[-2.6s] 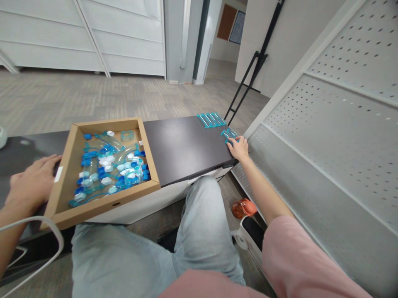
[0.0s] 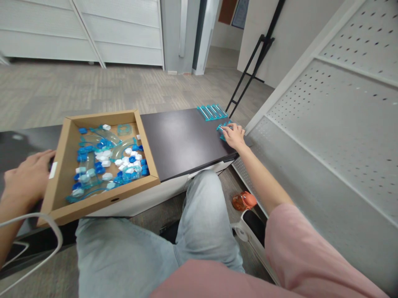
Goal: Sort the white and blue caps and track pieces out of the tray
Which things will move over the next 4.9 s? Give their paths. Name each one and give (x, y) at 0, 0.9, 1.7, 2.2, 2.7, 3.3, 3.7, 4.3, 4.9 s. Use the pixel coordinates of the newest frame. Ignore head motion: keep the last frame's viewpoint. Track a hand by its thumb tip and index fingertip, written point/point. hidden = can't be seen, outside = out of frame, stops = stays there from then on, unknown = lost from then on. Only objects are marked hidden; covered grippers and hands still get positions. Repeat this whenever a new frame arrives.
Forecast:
small square clear blue track piece: hidden hidden (187, 122) (177, 114) (177, 113) (173, 113) stops
forked clear blue track piece: hidden hidden hidden hidden hidden hidden (101, 138) (96, 118) (118, 88)
right hand: (223, 131)/(220, 129) (129, 175)/(121, 166) (183, 122)/(188, 115) (179, 117)/(175, 112) (178, 118)/(175, 109) (116, 144)/(110, 136) (111, 138)/(106, 134) (114, 131)/(98, 117) (123, 108)/(123, 92)

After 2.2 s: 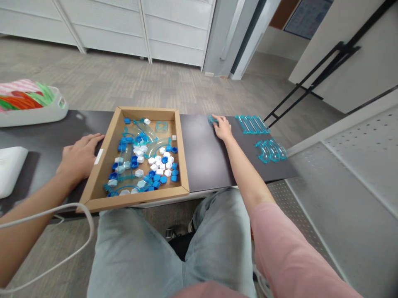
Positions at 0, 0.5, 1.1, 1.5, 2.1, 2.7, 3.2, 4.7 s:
forked clear blue track piece: hidden hidden hidden (140, 131) (142, 112) (169, 87) (223, 120) (219, 121)
right hand: (214, 124)/(210, 116) (213, 124)/(211, 113) (151, 141)/(148, 131) (148, 133)/(144, 129) (152, 128)/(142, 112) (168, 107)/(170, 90) (221, 127)/(223, 121) (215, 132)/(219, 124)

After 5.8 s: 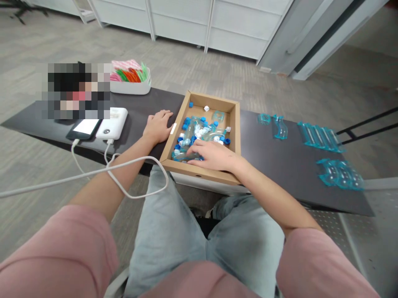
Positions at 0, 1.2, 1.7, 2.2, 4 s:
curved clear blue track piece: (185, 157) (313, 167) (322, 170) stops
curved clear blue track piece: (215, 134) (215, 134) (215, 134) (216, 134) (303, 164)
right hand: (189, 160)/(188, 155) (301, 168)/(303, 164) (299, 162)/(300, 157) (218, 138)/(213, 129) (289, 169)/(292, 164)

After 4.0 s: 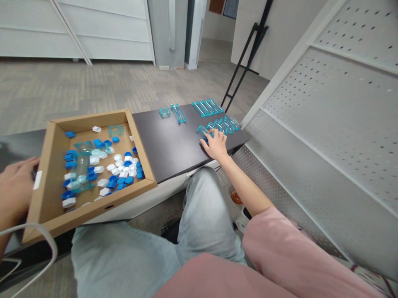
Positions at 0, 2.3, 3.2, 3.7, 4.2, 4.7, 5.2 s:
curved clear blue track piece: (85, 148) (85, 148) (92, 149) (141, 118) (187, 136) (197, 135) (195, 137)
right hand: (201, 140)/(203, 135) (237, 119)/(239, 116) (101, 152)/(98, 147) (152, 119)/(153, 111) (190, 146)/(185, 140) (197, 146)/(195, 141) (182, 149)/(180, 144)

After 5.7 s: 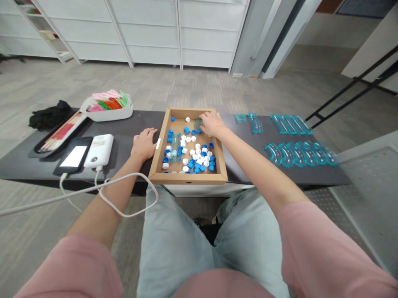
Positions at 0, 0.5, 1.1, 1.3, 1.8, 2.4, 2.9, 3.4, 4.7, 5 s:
small square clear blue track piece: (199, 124) (215, 110) (240, 125) stops
forked clear blue track piece: (175, 149) (175, 149) (175, 149) (175, 149) (175, 149) (175, 149) (175, 149) (176, 148) (261, 124) (261, 123)
right hand: (202, 126)/(199, 119) (215, 118)/(213, 107) (240, 130)/(237, 118) (239, 129)/(234, 120) (239, 131)/(235, 121) (239, 130)/(235, 123) (192, 146)/(185, 134) (180, 156)/(168, 151) (265, 134)/(259, 124) (262, 135)/(254, 125)

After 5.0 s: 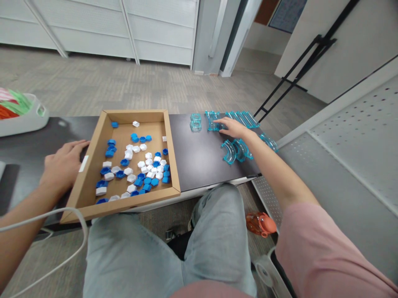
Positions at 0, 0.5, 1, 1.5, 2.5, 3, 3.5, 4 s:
left hand: (93, 157)/(91, 141) (94, 156)/(90, 142) (91, 152)/(89, 144) (90, 152)/(90, 143) (93, 154)/(95, 141) (89, 161)/(89, 149) (82, 170)/(88, 154) (88, 168)/(88, 154)
right hand: (219, 132)/(212, 122) (225, 132)/(217, 124) (199, 122)/(196, 113) (198, 123)/(195, 118) (186, 150)/(182, 146) (187, 150)/(181, 147) (185, 148)/(182, 145) (177, 147)/(173, 144)

